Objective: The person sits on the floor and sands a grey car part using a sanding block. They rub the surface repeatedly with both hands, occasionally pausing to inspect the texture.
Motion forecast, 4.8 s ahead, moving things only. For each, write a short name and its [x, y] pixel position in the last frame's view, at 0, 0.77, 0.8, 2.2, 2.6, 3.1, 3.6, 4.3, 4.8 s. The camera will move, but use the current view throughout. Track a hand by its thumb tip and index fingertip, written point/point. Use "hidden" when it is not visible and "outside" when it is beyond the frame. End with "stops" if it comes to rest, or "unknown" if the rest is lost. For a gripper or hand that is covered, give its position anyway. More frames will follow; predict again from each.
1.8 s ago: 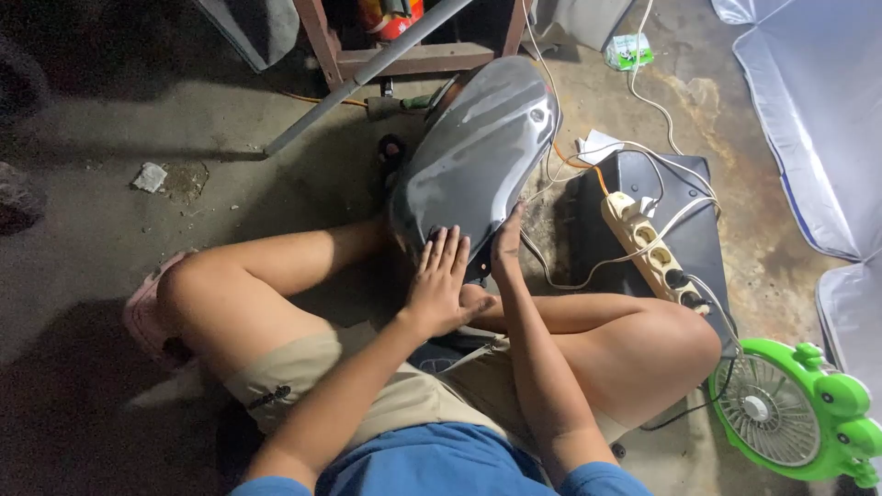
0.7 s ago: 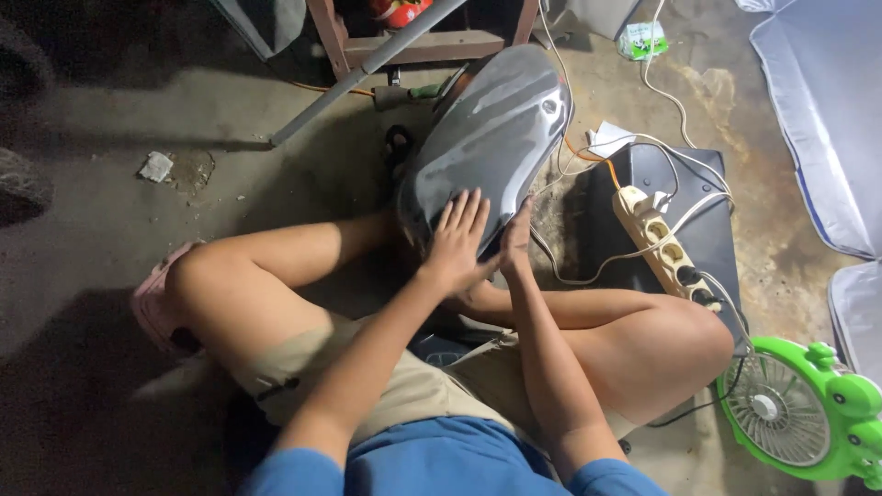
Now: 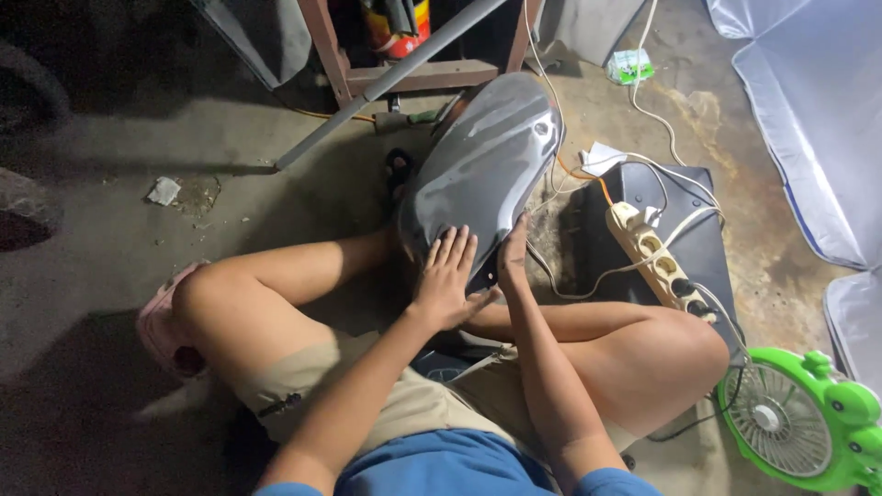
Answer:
folded piece of sandpaper: [449, 247] [462, 237] [462, 228] [452, 228] [449, 225] [450, 250] [449, 251] [447, 244] [447, 252]
left hand: [499, 299]/[474, 238] [508, 282]/[489, 226] [508, 273]/[490, 218] [503, 278]/[477, 219] [500, 267]/[476, 214] [495, 307]/[478, 247] [499, 312]/[475, 249] [495, 296]/[475, 239] [499, 313]/[475, 249]
right hand: [524, 208]/[525, 208] [523, 187]/[514, 199] [523, 186]/[514, 200] [523, 195]/[514, 207] [523, 202]/[517, 208] [521, 199]/[517, 204] stops

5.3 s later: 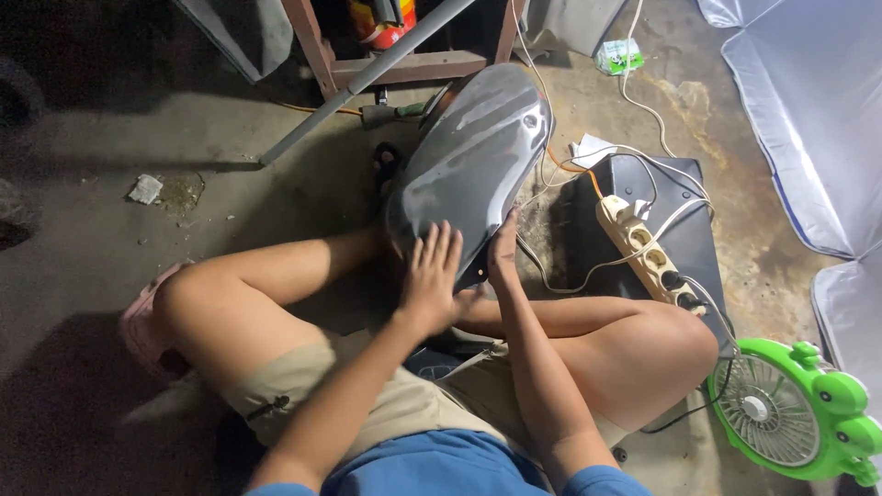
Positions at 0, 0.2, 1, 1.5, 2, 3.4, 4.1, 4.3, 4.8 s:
folded piece of sandpaper: [434, 244] [431, 250] [417, 216] [408, 206] [416, 218] [420, 238] [429, 259] stops
left hand: [486, 291]/[461, 234] [480, 297]/[459, 240] [470, 257]/[439, 203] [459, 243]/[430, 195] [466, 258]/[443, 208] [477, 280]/[446, 226] [482, 310]/[455, 249] [476, 278]/[447, 228] [485, 312]/[460, 253]

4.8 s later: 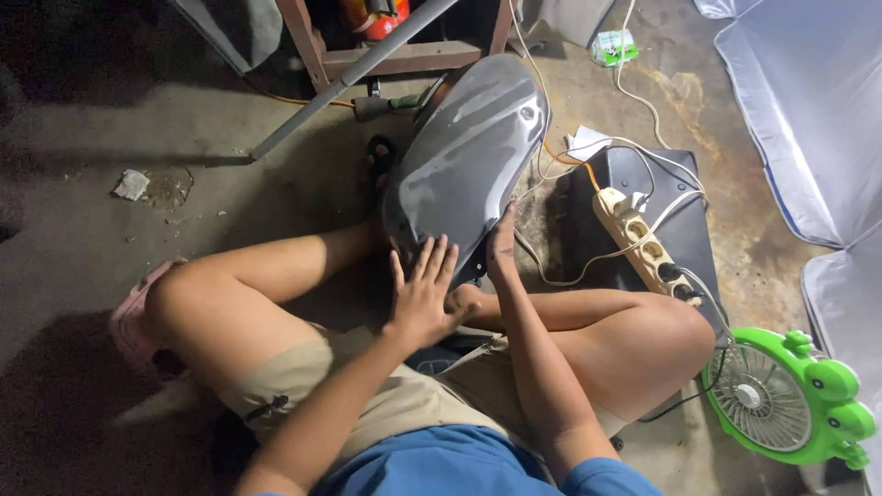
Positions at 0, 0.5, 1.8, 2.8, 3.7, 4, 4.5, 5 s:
folded piece of sandpaper: [430, 256] hidden [427, 253] [436, 214] [447, 250] [447, 201] [447, 199] [446, 232]
left hand: [480, 308]/[455, 249] [475, 282]/[443, 227] [485, 310]/[451, 244] [490, 263]/[460, 206] [493, 310]/[472, 244] [496, 242]/[470, 191] [494, 238]/[469, 189] [494, 285]/[473, 226]
right hand: [515, 192]/[511, 201] [512, 194]/[505, 202] [512, 187]/[501, 204] [521, 183]/[508, 206] [519, 184]/[507, 198] [499, 213]/[518, 200] [503, 200]/[508, 195] [513, 194]/[505, 199]

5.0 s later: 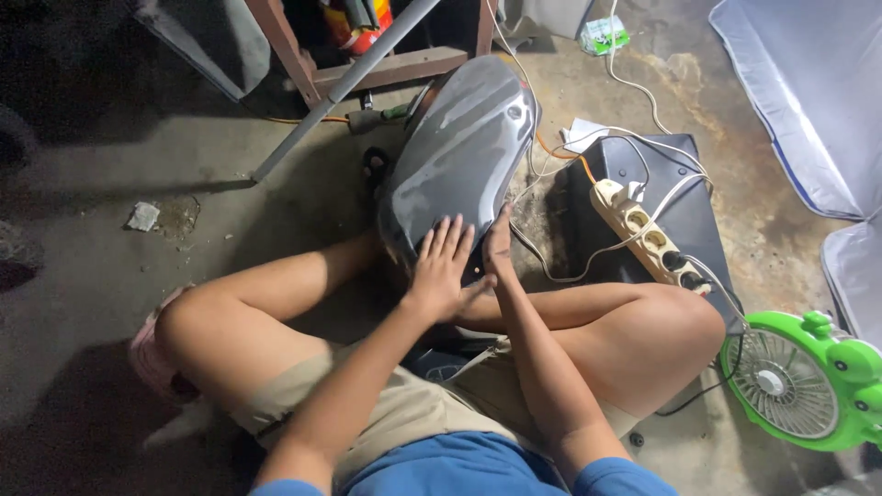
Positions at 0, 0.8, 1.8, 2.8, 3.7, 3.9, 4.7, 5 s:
folded piece of sandpaper: [444, 236] [455, 198] [436, 244] [434, 245] [422, 242] [433, 236] [585, 143] [558, 163]
left hand: [495, 285]/[471, 228] [505, 241]/[484, 189] [487, 296]/[462, 236] [486, 299]/[460, 236] [405, 236]/[394, 201] [432, 253]/[409, 195] [442, 203]/[404, 159] [415, 201]/[376, 160]
right hand: [509, 192]/[504, 198] [518, 189]/[515, 196] [515, 183]/[502, 205] [510, 174]/[498, 204] [508, 173]/[498, 199] [506, 174]/[498, 200] [596, 164]/[587, 174] [569, 175]/[560, 184]

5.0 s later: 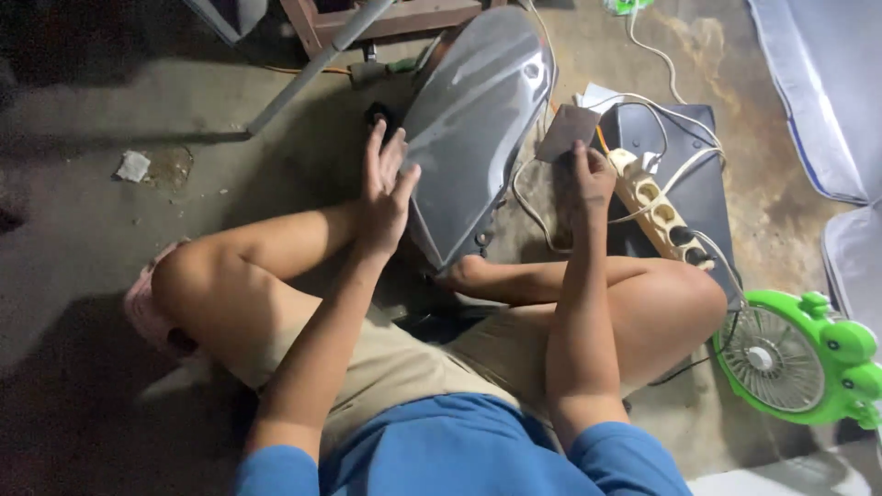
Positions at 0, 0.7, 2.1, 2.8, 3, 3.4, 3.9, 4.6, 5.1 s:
folded piece of sandpaper: [568, 134] [485, 177] [464, 176] [446, 168] [452, 184] [462, 185] [454, 216] [445, 225] [436, 227]
left hand: [419, 169]/[378, 122] [444, 150]/[461, 166] [461, 204]/[452, 173] [412, 173]/[427, 172] [417, 184]/[431, 189] [434, 180]/[442, 194] [428, 246]/[445, 231] [482, 289]/[465, 219] [482, 289]/[451, 222]
right hand: [578, 146]/[568, 156] [509, 189]/[510, 174] [484, 209]/[491, 227] [497, 190]/[497, 191] [499, 183]/[493, 186] [485, 192]/[483, 186] [512, 178]/[514, 164] [527, 158]/[519, 164] [521, 156]/[527, 164]

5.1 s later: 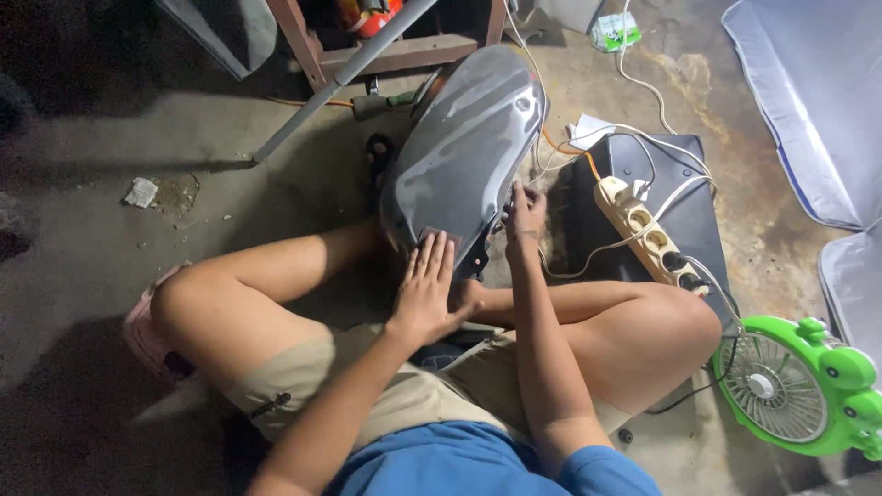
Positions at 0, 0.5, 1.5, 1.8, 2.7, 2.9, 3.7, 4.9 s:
folded piece of sandpaper: [436, 248] [437, 248] [459, 186] [461, 184] [445, 188] [439, 229] [445, 220] [427, 234]
left hand: [481, 309]/[450, 244] [489, 310]/[452, 244] [499, 231]/[478, 177] [500, 239]/[478, 176] [499, 233]/[471, 179] [488, 289]/[465, 223] [492, 275]/[470, 214] [476, 284]/[452, 226]
right hand: [518, 180]/[524, 187] [506, 185]/[496, 195] [337, 411]/[333, 353] [340, 460]/[315, 432] [499, 207]/[517, 191] [514, 190]/[501, 199] [508, 194]/[499, 205] [503, 192]/[495, 201]

